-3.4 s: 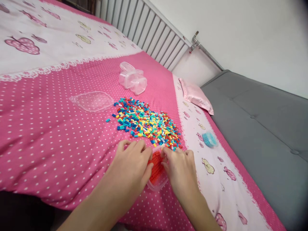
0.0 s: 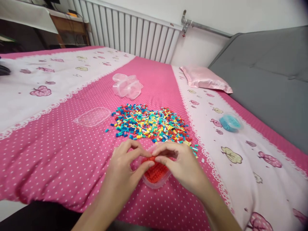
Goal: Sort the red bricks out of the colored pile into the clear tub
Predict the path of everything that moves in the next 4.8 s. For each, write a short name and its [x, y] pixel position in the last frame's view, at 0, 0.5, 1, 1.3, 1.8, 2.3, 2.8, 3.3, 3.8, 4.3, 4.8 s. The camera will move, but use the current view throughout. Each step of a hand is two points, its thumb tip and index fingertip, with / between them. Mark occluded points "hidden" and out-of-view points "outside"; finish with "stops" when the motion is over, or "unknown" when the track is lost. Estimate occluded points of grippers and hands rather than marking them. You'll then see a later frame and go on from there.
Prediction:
clear tub of red bricks: [157, 167] [157, 167] [156, 167] [156, 168] [155, 167] [155, 167] [154, 167] [155, 167] [157, 163] [154, 165] [150, 166]
small red brick: [152, 158] [155, 169] [153, 170] [155, 173] hidden hidden hidden hidden hidden hidden hidden
left hand: [149, 157]/[151, 156] [148, 160]/[149, 152] [147, 159]/[150, 154] [148, 158]/[150, 154] [147, 159]/[149, 155] [147, 159]/[150, 154] [146, 158]/[151, 155] [146, 158]/[149, 153] [153, 193]/[145, 146] [146, 187]/[152, 148] [123, 144]/[128, 133]
right hand: [156, 159]/[153, 158] [161, 171]/[154, 169] [157, 168]/[153, 172] [162, 172]/[159, 176] [163, 172]/[158, 174] [159, 169]/[155, 171] [157, 168]/[153, 169] [159, 171]/[155, 169] [176, 137]/[172, 143] [170, 145]/[165, 149] [171, 149]/[164, 152]

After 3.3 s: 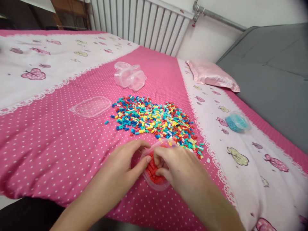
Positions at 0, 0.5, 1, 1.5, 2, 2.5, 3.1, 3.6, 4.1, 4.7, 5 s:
left hand: [149, 155]/[152, 149] [156, 194]/[150, 141] [148, 188]/[158, 144] [125, 138]/[130, 126] [133, 125]/[135, 131] [132, 125]/[136, 125] [134, 121]/[138, 122] [135, 121]/[135, 120] [134, 123]/[135, 119] [133, 106]/[133, 101] [131, 104]/[127, 98]
right hand: [162, 169]/[159, 168] [184, 133]/[178, 140] [177, 142]/[170, 145] [177, 146]/[168, 149] [187, 139]/[178, 146] [186, 140]/[177, 145] [185, 143]/[176, 143] [185, 144]/[182, 134] [181, 145]/[180, 134] [183, 138]/[183, 131] [183, 139]/[184, 130]

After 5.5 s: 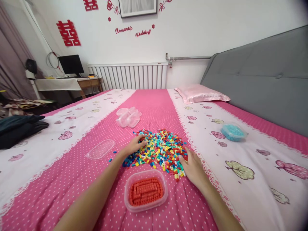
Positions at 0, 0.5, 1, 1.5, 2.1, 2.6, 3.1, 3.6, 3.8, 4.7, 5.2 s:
small red brick: hidden hidden hidden hidden [168, 152] [163, 153] [154, 175] [146, 197] stops
left hand: [148, 142]/[148, 138] [155, 143]/[159, 142] [165, 158]/[171, 156] [166, 154]/[170, 152] [166, 151]/[165, 151] [164, 156]/[162, 155] [151, 167]/[151, 169] [150, 180]/[147, 181] [149, 182]/[147, 181] stops
right hand: [181, 155]/[184, 148] [178, 154]/[176, 144] [177, 152]/[174, 146] [172, 152]/[172, 148] [173, 146]/[171, 149] [164, 154]/[162, 151] [157, 173]/[152, 176] [151, 197]/[147, 200] stops

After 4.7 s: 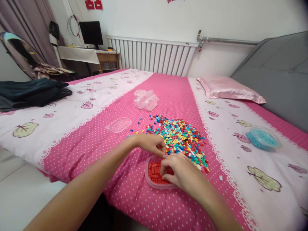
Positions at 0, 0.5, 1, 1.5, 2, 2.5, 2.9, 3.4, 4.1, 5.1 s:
left hand: [168, 163]/[161, 160] [168, 163]/[161, 160] [167, 163]/[161, 160] [167, 163]/[161, 160] [167, 163]/[161, 161] [165, 161]/[162, 160] [165, 161]/[161, 159] [163, 157]/[161, 159] stops

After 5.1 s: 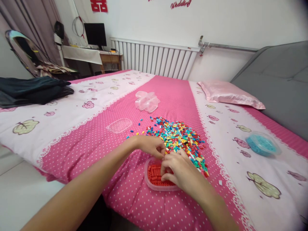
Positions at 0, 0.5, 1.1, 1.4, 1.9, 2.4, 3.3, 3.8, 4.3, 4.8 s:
left hand: [161, 160]/[160, 161] [162, 161]/[160, 161] [161, 161]/[160, 161] [161, 160]/[160, 161] [161, 159]/[159, 160] [162, 159]/[159, 160] [161, 159]/[159, 160] [158, 157]/[158, 159] [161, 159]/[161, 162] [156, 137]/[152, 148]
right hand: [161, 180]/[164, 178] [162, 180]/[163, 179] [162, 179]/[162, 178] [162, 179]/[163, 177] [161, 180]/[163, 177] [161, 180]/[163, 178] [160, 179]/[163, 178] [152, 179]/[157, 174] [156, 169]/[158, 170] [197, 158]/[191, 156]

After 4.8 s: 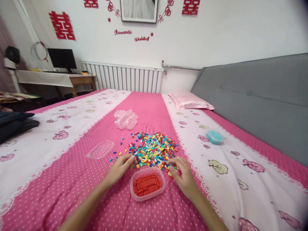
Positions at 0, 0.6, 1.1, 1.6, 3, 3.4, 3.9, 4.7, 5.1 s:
small red brick: hidden hidden hidden hidden [152, 154] [153, 175] [151, 176] stops
left hand: [138, 155]/[137, 165] [151, 124]/[150, 132] [150, 128]/[148, 135] [151, 140]/[147, 146] [150, 158]/[149, 159] [146, 162]/[144, 161] stops
right hand: [171, 163]/[168, 163] [148, 186]/[147, 159] [159, 156]/[157, 138] [180, 134]/[177, 134] [155, 151]/[151, 155] [159, 170]/[154, 176] [156, 171]/[154, 175] [154, 171]/[152, 175] [153, 171]/[150, 175]

